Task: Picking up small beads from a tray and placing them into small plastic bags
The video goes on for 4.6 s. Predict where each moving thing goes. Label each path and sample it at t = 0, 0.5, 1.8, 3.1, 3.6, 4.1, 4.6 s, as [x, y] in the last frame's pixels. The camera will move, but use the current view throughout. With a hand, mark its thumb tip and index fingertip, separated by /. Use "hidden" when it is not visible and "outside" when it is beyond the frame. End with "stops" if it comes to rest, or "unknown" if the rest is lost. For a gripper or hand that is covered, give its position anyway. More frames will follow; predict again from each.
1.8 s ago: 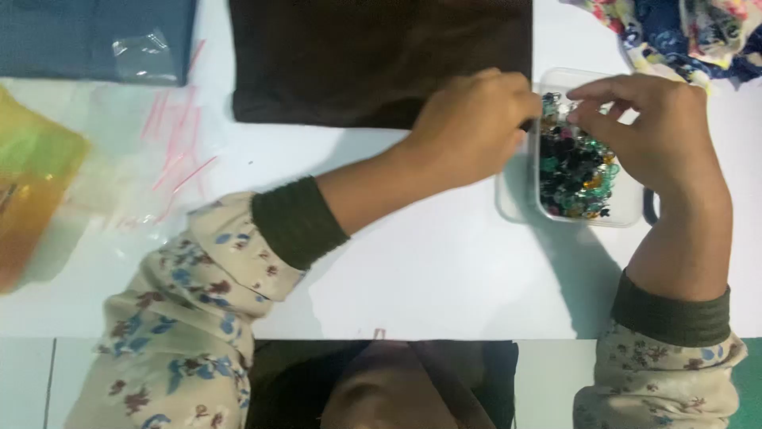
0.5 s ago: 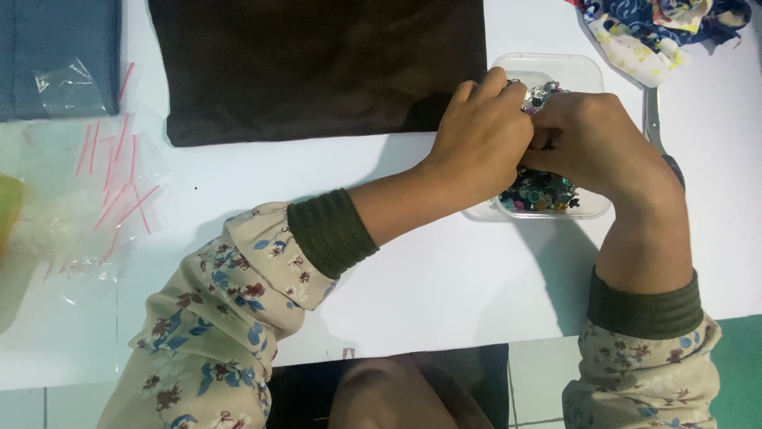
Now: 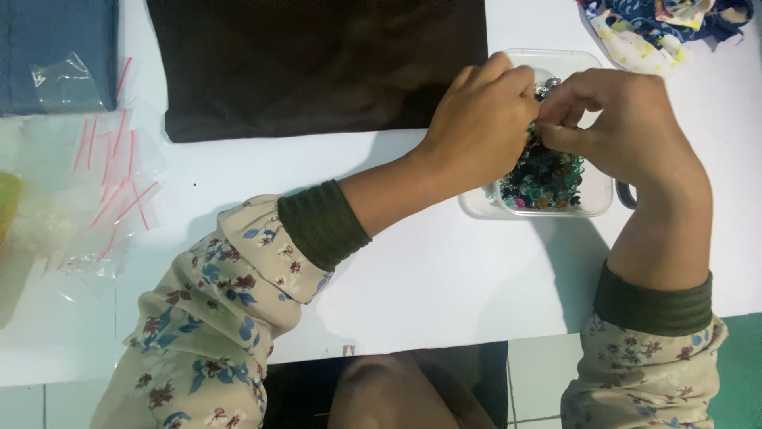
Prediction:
translucent teal bead: hidden [424, 138] [354, 150] stops
left hand: [514, 120]/[524, 126] [413, 148]/[420, 134] [348, 172]/[359, 102] [497, 81]/[509, 93] [493, 83]/[506, 99] [493, 82]/[503, 101] [500, 58]/[510, 70]
right hand: [547, 135]/[545, 119] [459, 116]/[454, 126] [362, 160]/[348, 164] [546, 97]/[562, 87] [562, 101]/[548, 102] [543, 105]/[543, 97] [549, 66]/[559, 55]

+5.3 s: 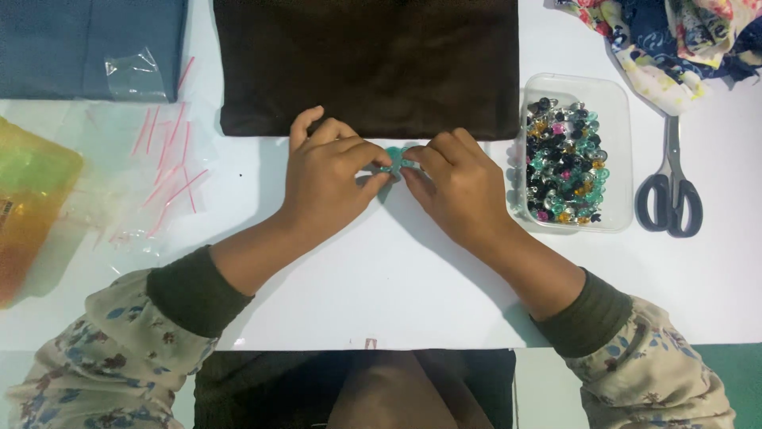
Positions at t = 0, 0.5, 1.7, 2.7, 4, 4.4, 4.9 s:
translucent teal bead: hidden hidden hidden hidden [436, 130] [392, 183] [388, 174]
translucent teal bead: hidden hidden hidden hidden [545, 102] [414, 177] [409, 174]
left hand: [382, 174]/[382, 166] [384, 167]/[384, 159] [538, 140]/[544, 143] [546, 146]/[549, 139] [444, 140]/[443, 129] [390, 187]/[393, 180] [382, 182]/[387, 168]
right hand: [411, 163]/[413, 156] [414, 169]/[415, 158] [560, 164]/[586, 173] [568, 163]/[567, 158] [557, 106]/[561, 107] [418, 178]/[418, 170] [417, 177]/[416, 168]

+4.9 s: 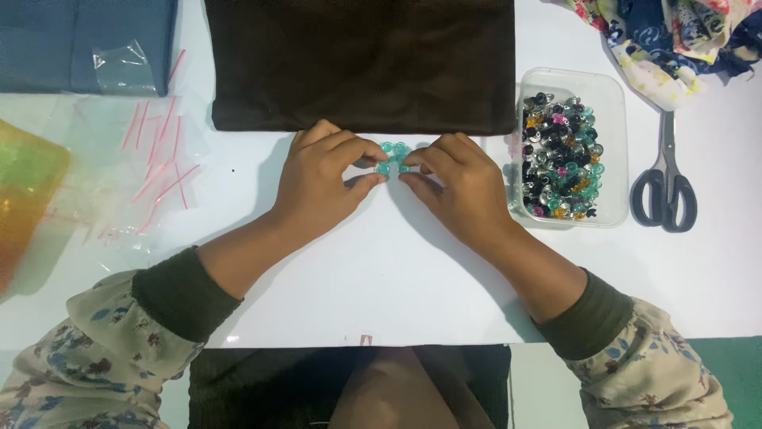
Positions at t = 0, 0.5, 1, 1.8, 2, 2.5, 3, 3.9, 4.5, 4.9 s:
translucent teal bead: hidden hidden hidden hidden hidden hidden [527, 133] [379, 183] stops
translucent teal bead: hidden hidden hidden hidden hidden hidden [580, 113] [402, 181] stops
left hand: [376, 175]/[380, 161] [394, 169]/[398, 160] [545, 175]/[557, 177] [540, 160]/[566, 149] [537, 158]/[557, 171] [551, 163]/[562, 163] [529, 140]/[525, 132] [370, 193]/[370, 174] [335, 191]/[332, 178] [100, 143]/[92, 131]
right hand: [411, 170]/[410, 161] [416, 166]/[416, 161] [589, 147]/[589, 144] [589, 171]/[580, 160] [587, 170]/[578, 165] [588, 170]/[585, 164] [587, 122]/[588, 117] [412, 176]/[409, 177] [349, 211]/[346, 210] [190, 235]/[189, 236]

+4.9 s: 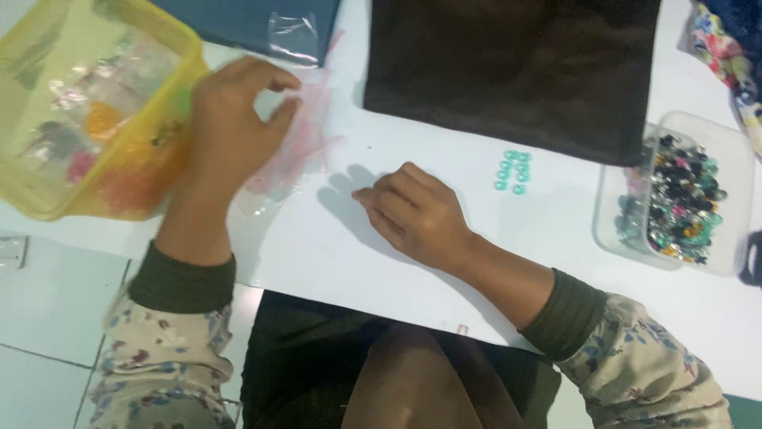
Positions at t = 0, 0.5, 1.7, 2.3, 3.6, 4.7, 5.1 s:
small clear zip bag: hidden [279, 112] [290, 117] [461, 107] [450, 178] [448, 161] [447, 160]
left hand: [290, 101]/[294, 89] [263, 120]/[266, 65] [284, 92]/[289, 84] [469, 117]/[442, 113] [475, 177]/[482, 139] [476, 173]/[476, 120] [475, 174]/[475, 116]
right hand: [362, 198]/[364, 198] [316, 118]/[271, 78] [299, 94]/[295, 91] [474, 111]/[485, 96] [470, 195]/[468, 153] [509, 152]/[501, 149] [511, 143]/[506, 136]

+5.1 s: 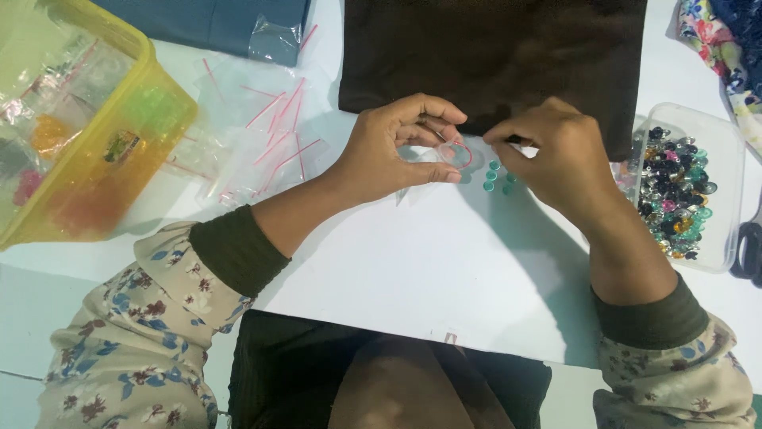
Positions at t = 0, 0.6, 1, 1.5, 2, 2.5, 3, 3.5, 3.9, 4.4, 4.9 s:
translucent teal bead: [491, 143] [464, 159] [463, 157] [466, 153] hidden hidden hidden hidden hidden hidden hidden
translucent teal bead: hidden hidden [505, 158] [499, 117] hidden hidden hidden hidden hidden hidden hidden
right hand: [499, 145]/[493, 138] [490, 134]/[490, 119] [510, 151]/[506, 149] [501, 117]/[502, 109] [465, 164]/[463, 150] [469, 164]/[461, 157] [506, 167]/[487, 159] [494, 168]/[493, 152] [467, 161]/[469, 128] [499, 175]/[480, 173] [488, 171]/[482, 160]

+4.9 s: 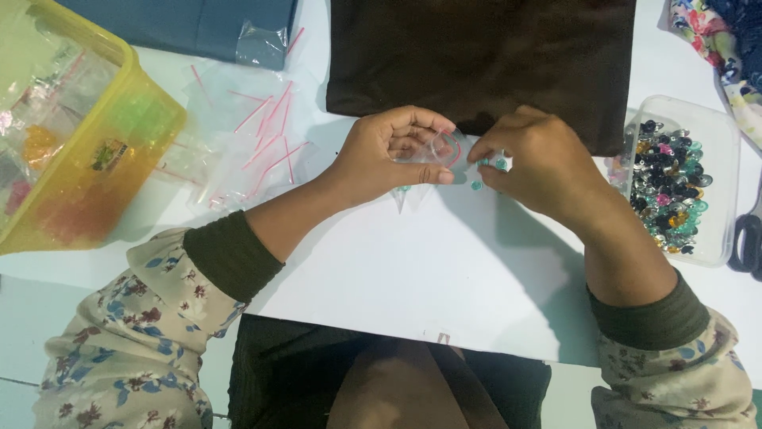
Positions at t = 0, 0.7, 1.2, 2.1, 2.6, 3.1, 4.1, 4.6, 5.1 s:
small clear zip bag: [425, 167] [427, 167] [425, 169] [426, 167] [426, 169] [426, 173] [425, 169] [431, 151] [385, 170]
translucent teal bead: [500, 163] [500, 163] [489, 153] [467, 132] hidden hidden hidden hidden hidden
translucent teal bead: [501, 176] [501, 176] [501, 176] [501, 176] [498, 177] [458, 148] hidden hidden hidden
translucent teal bead: [476, 186] [476, 183] [465, 135] hidden hidden hidden hidden hidden hidden
left hand: [452, 180]/[449, 127] [452, 180]/[450, 127] [450, 182]/[449, 134] [454, 182]/[451, 129] [451, 182]/[448, 130] [458, 183]/[452, 131] [452, 181]/[448, 128] [444, 140]/[444, 98] [386, 138]/[394, 144]
right hand: [479, 167]/[473, 157] [481, 189]/[474, 171] [464, 144]/[465, 123] [466, 144]/[472, 122] [504, 177]/[501, 173] [469, 156]/[466, 127] [460, 143]/[464, 121] [451, 146]/[456, 137] [415, 142]/[419, 113]

